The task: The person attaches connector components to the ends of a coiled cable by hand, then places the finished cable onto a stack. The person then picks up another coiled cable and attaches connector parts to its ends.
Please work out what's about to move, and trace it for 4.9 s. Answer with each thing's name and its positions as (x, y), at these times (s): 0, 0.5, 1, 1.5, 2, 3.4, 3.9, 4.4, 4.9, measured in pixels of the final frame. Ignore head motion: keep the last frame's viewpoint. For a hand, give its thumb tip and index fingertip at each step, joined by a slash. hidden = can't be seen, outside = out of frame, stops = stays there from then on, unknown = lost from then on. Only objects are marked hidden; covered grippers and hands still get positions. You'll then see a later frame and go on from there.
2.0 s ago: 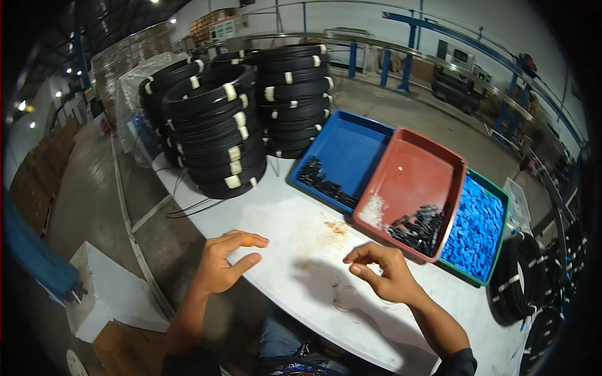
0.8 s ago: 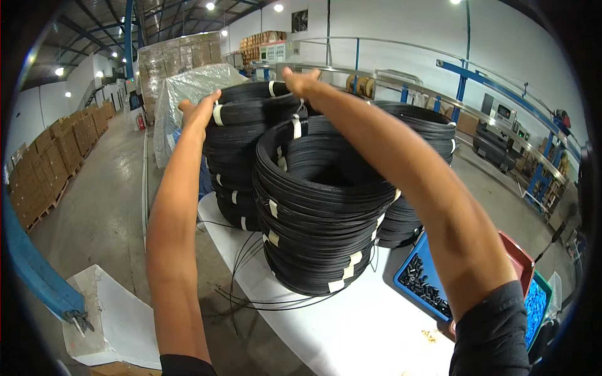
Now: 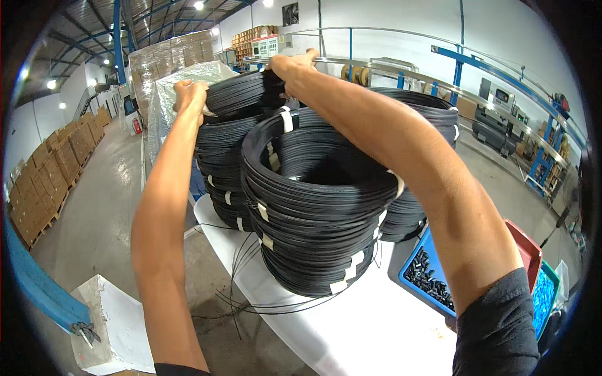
taped black cable coil: (243, 93) (319, 99) outside outside outside outside outside outside outside
left hand: (197, 93)/(184, 88) (167, 158)/(132, 122) unknown
right hand: (280, 58)/(297, 72) (341, 23)/(368, 44) (501, 363)/(520, 290) outside/(500, 375) outside (477, 350)/(470, 352) (520, 346)/(522, 338) (539, 311)/(539, 308) (498, 325)/(498, 326)

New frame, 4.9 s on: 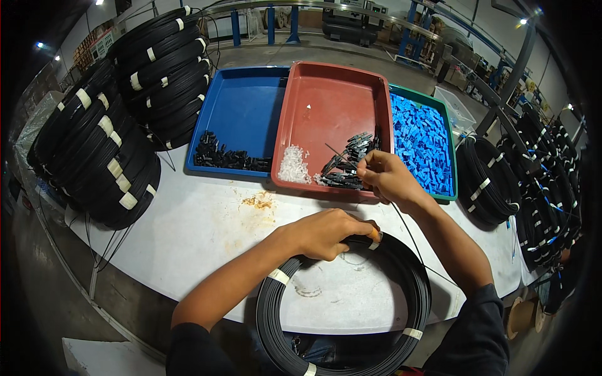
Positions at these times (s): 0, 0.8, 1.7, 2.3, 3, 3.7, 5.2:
taped black cable coil: (343, 308) (345, 292) (335, 268) (338, 271) (338, 270) (344, 274) (346, 282)
short black connector boot: hidden hidden hidden hidden hidden (222, 130) (363, 206)
left hand: (345, 249)/(376, 238) (289, 315)/(281, 270) (197, 151)/(202, 144) (212, 135)/(216, 128) (217, 149)/(221, 145) (232, 137)/(235, 127) (357, 210)/(357, 199)
right hand: (355, 170)/(359, 173) (360, 218)/(363, 216) (351, 213)/(357, 213) (355, 211)/(360, 211) (357, 207)/(361, 208) (369, 205)/(371, 204) (379, 213)/(382, 211)

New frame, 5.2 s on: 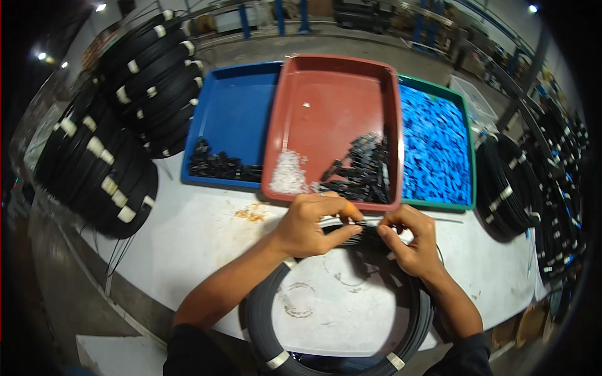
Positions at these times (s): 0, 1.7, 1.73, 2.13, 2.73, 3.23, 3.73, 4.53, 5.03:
short black connector boot: (361, 224) (330, 177) (341, 184) (365, 217) (368, 231) (374, 233) (373, 233) hidden hidden
left hand: (354, 229)/(355, 216) (317, 176)/(316, 165) (336, 185)/(335, 174) (357, 220)/(360, 208) (356, 236)/(361, 225) (362, 240)/(367, 229) (361, 236)/(364, 229) (360, 245)/(360, 242) (363, 247)/(361, 246)
right hand: (381, 230)/(384, 228) (399, 225)/(402, 223) (400, 219)/(403, 218) (394, 224)/(396, 224) (387, 234)/(391, 231) (383, 237)/(388, 234) (385, 242)/(385, 232) (378, 254)/(377, 241) (377, 256)/(376, 243)

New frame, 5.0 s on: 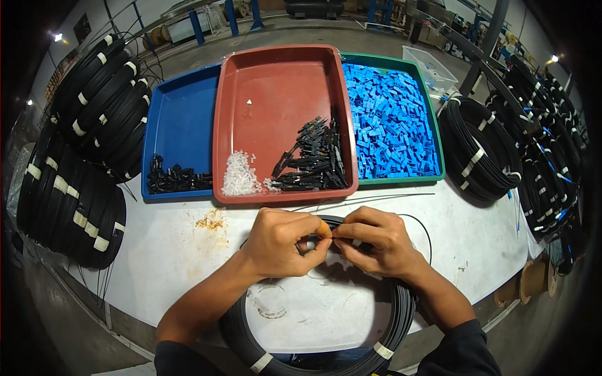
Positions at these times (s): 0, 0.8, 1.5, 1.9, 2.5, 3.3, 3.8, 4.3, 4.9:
taped black cable coil: (318, 299) (315, 280) (316, 280) (319, 297) stops
long black connector body: hidden hidden (317, 157) (315, 189) (318, 209) (334, 225) (332, 230) (336, 225) (333, 222)
left hand: (324, 238)/(321, 238) (309, 179)/(311, 166) (321, 164)/(320, 152) (328, 197)/(331, 176) (324, 218)/(318, 197) (324, 236)/(329, 226) (326, 238)/(319, 236) (331, 234)/(330, 224) (324, 229)/(315, 227)
right hand: (341, 245)/(337, 232) (344, 251)/(339, 239) (344, 249)/(340, 239) (345, 235)/(340, 226) (348, 227)/(344, 218) (348, 231)/(348, 224) (347, 233)/(344, 225) (347, 231)/(347, 222) (352, 231)/(355, 217)

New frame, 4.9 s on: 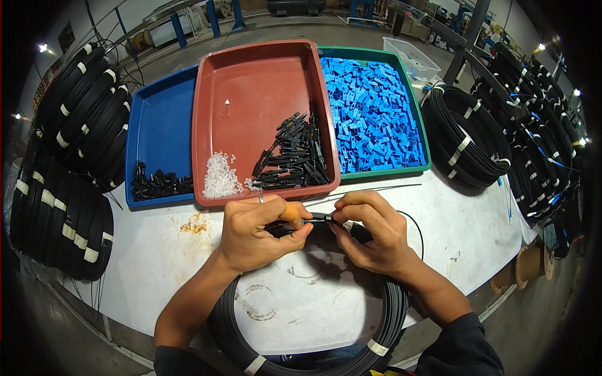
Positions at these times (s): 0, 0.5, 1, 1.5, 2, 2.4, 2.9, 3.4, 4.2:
long black connector body: (315, 219) (318, 227) (318, 225) (320, 229) stops
left hand: (307, 226)/(297, 224) (311, 231)/(300, 228) (311, 231)/(306, 221) (312, 237)/(302, 234) (313, 238)/(303, 237) (312, 239)/(304, 237) (312, 238)/(306, 238) (311, 241)/(307, 239) (307, 242)/(310, 238)

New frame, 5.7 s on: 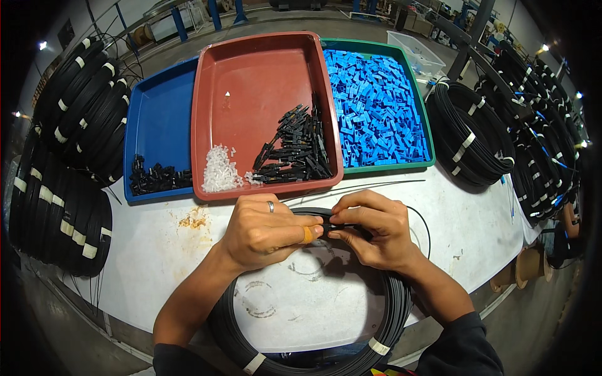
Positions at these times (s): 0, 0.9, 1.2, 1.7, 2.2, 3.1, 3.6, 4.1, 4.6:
taped black cable coil: (309, 297) (310, 297) (311, 297) (308, 295) (299, 304) (295, 282) (301, 289) (309, 296) (306, 295)
short black connector boot: (336, 226) hidden hidden hidden hidden (353, 223) (349, 221) (344, 207) (336, 217)
long black connector body: (324, 226) (314, 220) (310, 223) (311, 223) (318, 227) (338, 228) (334, 223) (327, 207) (319, 217)
small translucent white cap: hidden hidden hidden hidden hidden hidden (239, 146) (296, 199) (305, 216)
left hand: (313, 237)/(313, 236) (304, 224)/(306, 195) (307, 230)/(311, 203) (308, 232)/(312, 202) (313, 235)/(324, 212) (218, 161)/(219, 155) (238, 152)/(237, 145) (291, 205)/(289, 195) (297, 218)/(297, 206)
right hand: (332, 232)/(334, 219) (347, 225)/(326, 216) (346, 230)/(319, 219) (352, 236)/(318, 220) (353, 236)/(320, 225) (346, 233)/(341, 218) (344, 230)/(337, 217) (341, 214)/(337, 200) (340, 223)/(332, 209)

